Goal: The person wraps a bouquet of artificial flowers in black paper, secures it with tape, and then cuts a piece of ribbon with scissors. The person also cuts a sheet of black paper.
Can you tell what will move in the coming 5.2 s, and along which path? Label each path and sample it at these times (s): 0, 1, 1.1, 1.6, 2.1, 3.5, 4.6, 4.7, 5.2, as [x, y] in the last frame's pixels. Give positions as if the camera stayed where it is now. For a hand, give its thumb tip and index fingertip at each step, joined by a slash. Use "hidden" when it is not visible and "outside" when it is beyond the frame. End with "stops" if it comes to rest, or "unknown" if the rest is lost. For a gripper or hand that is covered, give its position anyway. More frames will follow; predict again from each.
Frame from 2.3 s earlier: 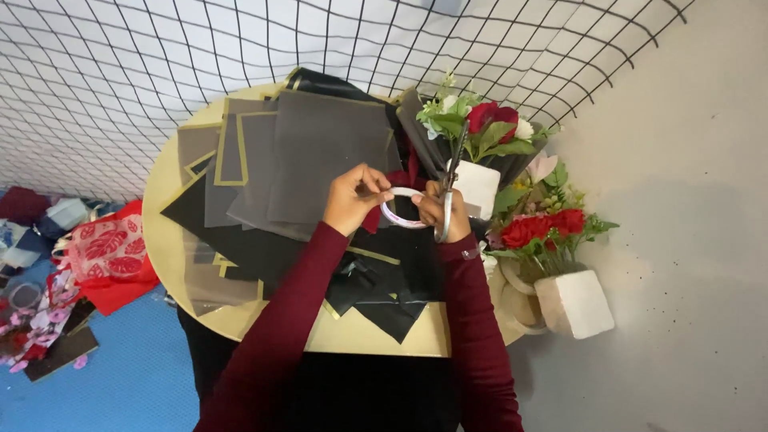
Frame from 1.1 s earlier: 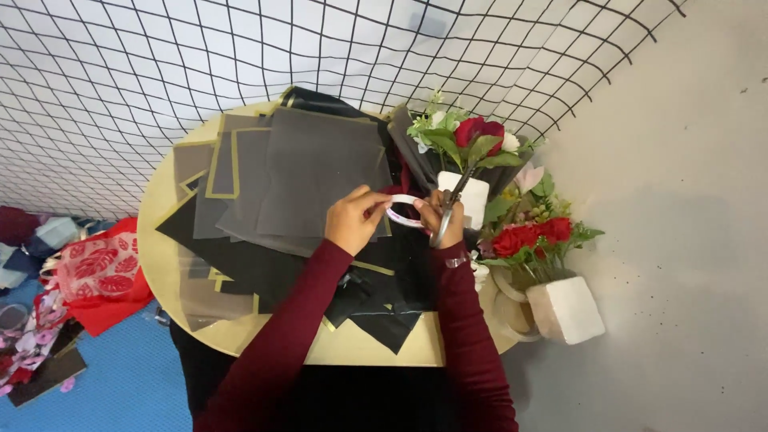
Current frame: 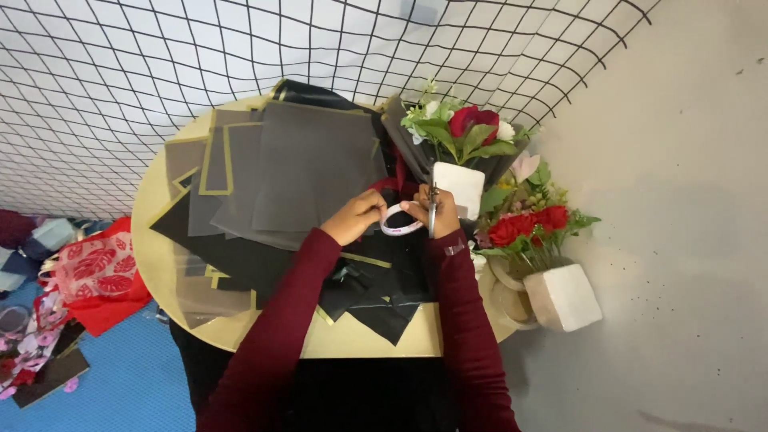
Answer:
roll of clear tape with white core: [402, 218] [395, 207] [395, 206] [403, 208] [410, 214] [404, 196] [424, 195] [418, 196] [398, 203]
silver metal scissors: [432, 198] [419, 198] [429, 198] [452, 183] [451, 186] [456, 197] [503, 175] [492, 181] [443, 201]
left hand: [380, 211]/[380, 217] [369, 192]/[376, 189] [374, 190]/[376, 187] [383, 192]/[367, 173] [388, 213]/[384, 197] [379, 178]/[369, 172] [390, 201]/[367, 187] [385, 197]/[361, 184] [381, 201]/[377, 195]
right hand: [402, 204]/[431, 211] [393, 201]/[413, 214] [404, 198]/[422, 210] [415, 187]/[437, 204] [414, 194]/[442, 203] [420, 195]/[444, 207] [456, 176]/[469, 192] [448, 180]/[460, 196] [408, 195]/[426, 210]

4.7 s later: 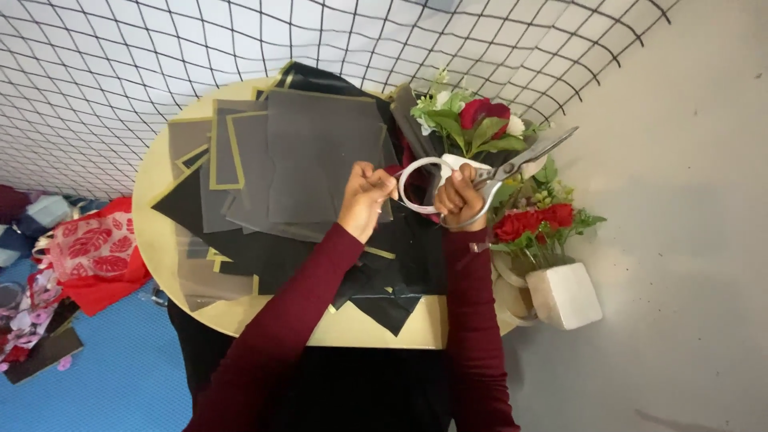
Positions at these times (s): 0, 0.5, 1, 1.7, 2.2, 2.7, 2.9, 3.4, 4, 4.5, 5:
roll of clear tape with white core: [426, 185] [404, 191] [396, 188] [402, 184] [413, 185] [407, 190] [404, 181] [405, 178] [451, 171] [463, 170] [433, 176]
silver metal scissors: [502, 173] [450, 191] [432, 200] [426, 197] [444, 185] [465, 188] [448, 193] [433, 201] [513, 183] [504, 190] [467, 182]
left hand: [392, 185]/[368, 171] [387, 189]/[383, 182] [383, 188]/[366, 191] [390, 171]/[386, 188] [391, 177]/[397, 191] [398, 190]/[396, 189] [393, 185]/[398, 182] [398, 192]/[394, 195] [368, 164]/[369, 175] [386, 200]/[378, 210] [417, 185]/[380, 202]
right hand: [457, 170]/[468, 186] [415, 184]/[433, 199] [404, 189]/[424, 203] [405, 182]/[423, 197] [420, 178]/[434, 190] [425, 186]/[441, 198] [412, 190]/[430, 201] [411, 189]/[424, 199] [484, 166]/[483, 183] [487, 169]/[480, 177] [426, 183]/[443, 171]

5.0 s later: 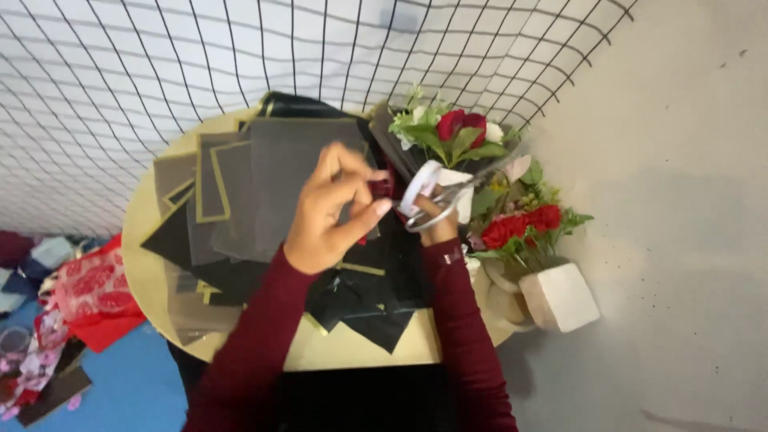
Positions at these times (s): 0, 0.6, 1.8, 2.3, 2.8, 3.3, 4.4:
roll of clear tape with white core: [420, 188] [318, 222] [327, 212] [333, 211] [349, 207] stops
silver metal scissors: [454, 192] [386, 190] [415, 218] [398, 211] [411, 212] [411, 196] [414, 207]
left hand: [387, 204]/[353, 222] [356, 144]/[347, 149] [341, 145]/[333, 165] [353, 153]/[346, 173] [365, 154]/[355, 163] [435, 245]/[441, 231] [469, 329]/[481, 322]
right hand: [413, 196]/[429, 183] [382, 205]/[380, 224] [407, 254]/[437, 241] [394, 248]/[428, 237] [401, 235]/[429, 236] [423, 223]/[433, 217] [414, 237]/[437, 234]

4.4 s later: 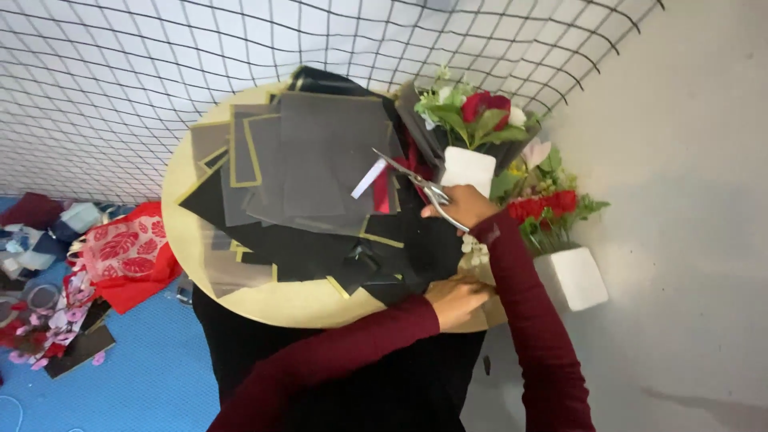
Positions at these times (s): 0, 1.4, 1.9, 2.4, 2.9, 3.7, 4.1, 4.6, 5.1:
roll of clear tape with white core: [368, 179] [373, 182] [386, 190] [374, 186] [369, 193] [356, 179] [340, 171] [340, 182] [345, 185]
silver metal scissors: [425, 186] [406, 175] [416, 163] [418, 165] [385, 168] [408, 175] [421, 185] [412, 178] [416, 180]
left hand: [471, 305]/[483, 300] [379, 166]/[381, 163] [382, 157]/[382, 156] [370, 153]/[372, 151] [368, 151]/[371, 151] [340, 134]/[364, 139] [334, 132]/[360, 139] [344, 138]/[369, 151] [358, 149]/[370, 148]
right hand: [423, 215]/[445, 214] [373, 199]/[383, 159] [382, 188]/[383, 156] [411, 180]/[382, 160] [368, 183]/[371, 183] [399, 194]/[415, 204] [418, 223]/[434, 197] [414, 219]/[438, 198] [419, 214]/[448, 201]

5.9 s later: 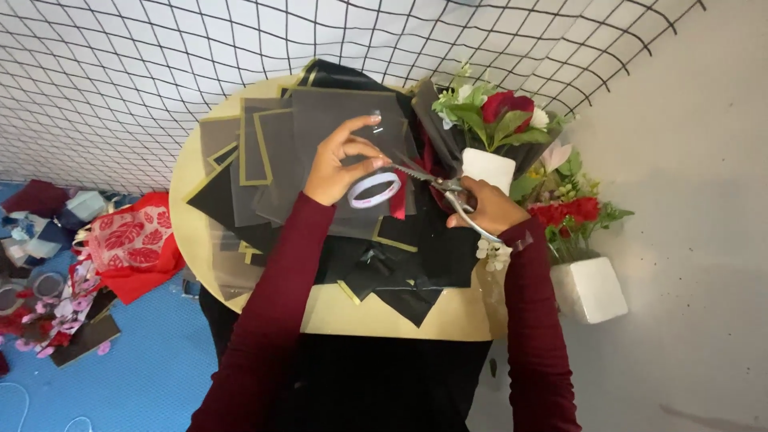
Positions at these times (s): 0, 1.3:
roll of clear tape with white core: [373, 190] [363, 204]
left hand: [385, 164]/[380, 119] [344, 134]/[355, 107]

